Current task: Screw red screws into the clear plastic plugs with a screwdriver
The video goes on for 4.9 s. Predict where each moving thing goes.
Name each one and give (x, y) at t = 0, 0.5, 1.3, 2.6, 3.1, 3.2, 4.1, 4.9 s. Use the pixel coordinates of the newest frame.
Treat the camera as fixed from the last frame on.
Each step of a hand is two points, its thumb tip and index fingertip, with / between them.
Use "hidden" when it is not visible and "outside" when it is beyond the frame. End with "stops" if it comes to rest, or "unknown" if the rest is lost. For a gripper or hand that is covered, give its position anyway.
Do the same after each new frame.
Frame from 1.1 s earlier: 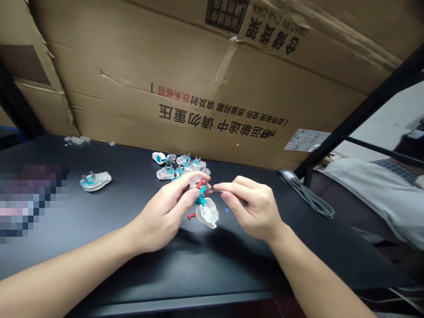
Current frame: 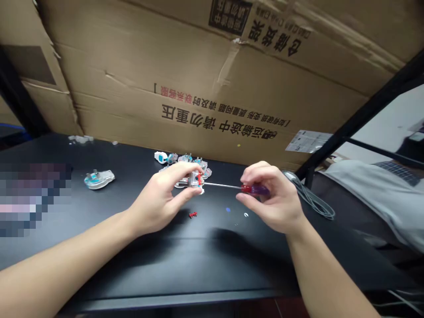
clear plastic plug with teal and white cover: (195, 181) (197, 182) (199, 186) (164, 169) (167, 167) stops
clear plastic plug with teal and white cover: (99, 179) (99, 179) (99, 179) (99, 179) (158, 190) (179, 192) (228, 193) (219, 192)
screwdriver with red and purple handle: (241, 187) (241, 186) (231, 191) (191, 216) (193, 222) (195, 220) (225, 186) (229, 185)
small red screw: (193, 215) (193, 215) (193, 215) hidden hidden hidden hidden (212, 195)
left hand: (201, 187)/(204, 175) (200, 187)/(202, 174) (203, 192)/(205, 179) (161, 180)/(164, 169) (159, 196)/(162, 189) (180, 200)/(182, 192) (214, 213)/(219, 188) (215, 213)/(221, 188)
right hand: (237, 193)/(244, 185) (242, 186)/(250, 177) (235, 193)/(228, 194) (194, 218)/(191, 218) (199, 225)/(197, 225) (201, 225)/(198, 224) (214, 193)/(216, 197) (214, 191)/(215, 196)

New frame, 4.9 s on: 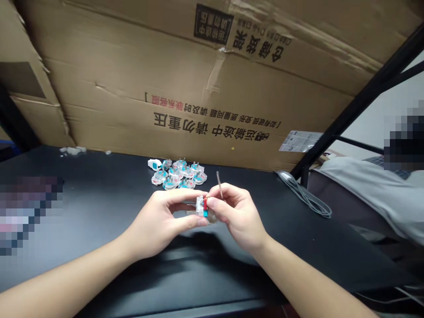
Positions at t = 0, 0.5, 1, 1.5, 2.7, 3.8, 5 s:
clear plastic plug with teal and white cover: (202, 208) (199, 207) (200, 209) (202, 207) (197, 204) (188, 207) (183, 203)
screwdriver with red and purple handle: (221, 193) (219, 198) (216, 198) (219, 199) (216, 192) (231, 195) (218, 197)
small red screw: (205, 203) (205, 203) (204, 204) (204, 201) (194, 193) (189, 188) (190, 191)
left hand: (208, 223)/(214, 196) (209, 218)/(212, 205) (207, 218)/(211, 208) (207, 218)/(211, 203) (199, 206)/(202, 189) (191, 193)/(196, 194) (189, 204)/(196, 189)
right hand: (206, 200)/(208, 204) (204, 202)/(207, 204) (204, 202)/(205, 205) (206, 199)/(204, 207) (219, 194)/(210, 192) (226, 200)/(232, 191) (218, 199)/(213, 203)

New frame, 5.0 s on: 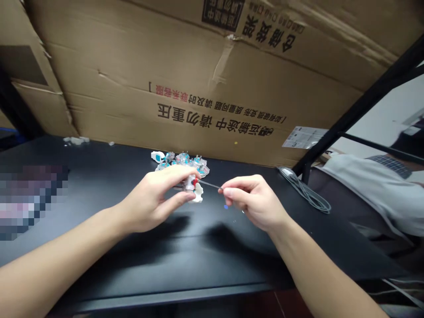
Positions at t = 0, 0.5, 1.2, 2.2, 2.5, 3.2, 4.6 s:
clear plastic plug with teal and white cover: (194, 187) (195, 191) (205, 229) (212, 237) (211, 235) (202, 210) (195, 188)
screwdriver with red and purple handle: (221, 188) (220, 190) (225, 234) (231, 240) (229, 236) (225, 198) (231, 191)
small red screw: (195, 182) (198, 183) (210, 205) (212, 210) (210, 210) (203, 191) (199, 184)
left hand: (193, 193)/(200, 179) (197, 193)/(202, 187) (214, 211)/(219, 215) (214, 223)/(220, 222) (214, 220)/(223, 219) (207, 195)/(213, 193) (200, 192)/(203, 179)
right hand: (221, 190)/(217, 194) (221, 192)/(216, 195) (216, 210)/(208, 211) (217, 214)/(211, 216) (215, 213)/(208, 214) (223, 198)/(222, 201) (224, 191)/(230, 196)

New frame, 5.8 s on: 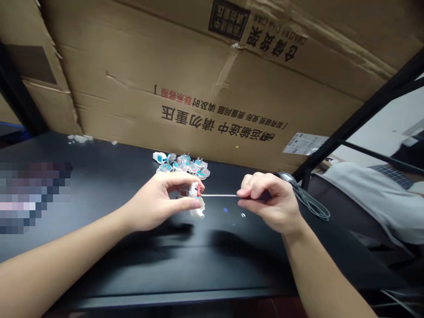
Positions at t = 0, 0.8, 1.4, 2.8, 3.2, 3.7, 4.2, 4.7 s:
clear plastic plug with teal and white cover: (196, 194) (196, 188) (196, 191) (174, 185) stops
screwdriver with red and purple handle: (238, 196) (239, 194) (238, 195) (221, 165) (224, 168) (224, 174) (225, 174) (222, 176)
left hand: (205, 203)/(203, 196) (204, 200)/(204, 187) (205, 198)/(203, 191) (182, 195)/(188, 183) (158, 155)/(157, 155) (152, 160)/(152, 157) (151, 165)/(151, 158) (152, 165)/(152, 158)
right hand: (239, 201)/(253, 200) (234, 197)/(237, 196) (229, 200)/(231, 196) (220, 167)/(216, 171) (224, 172)/(219, 174) (217, 180)/(218, 177) (219, 175)/(220, 173) (219, 176)/(221, 169)

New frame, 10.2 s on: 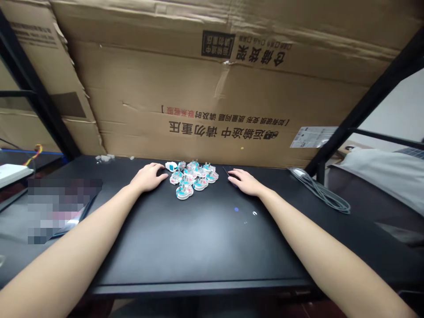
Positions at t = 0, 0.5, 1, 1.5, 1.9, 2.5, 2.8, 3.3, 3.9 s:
right hand: (228, 177)/(228, 173) (228, 177)/(228, 173) (228, 178)/(228, 173) (229, 178)/(228, 173) (229, 178)/(228, 173) (229, 178)/(228, 173) (229, 178)/(228, 174) (230, 178)/(230, 175) (219, 181)/(220, 188)

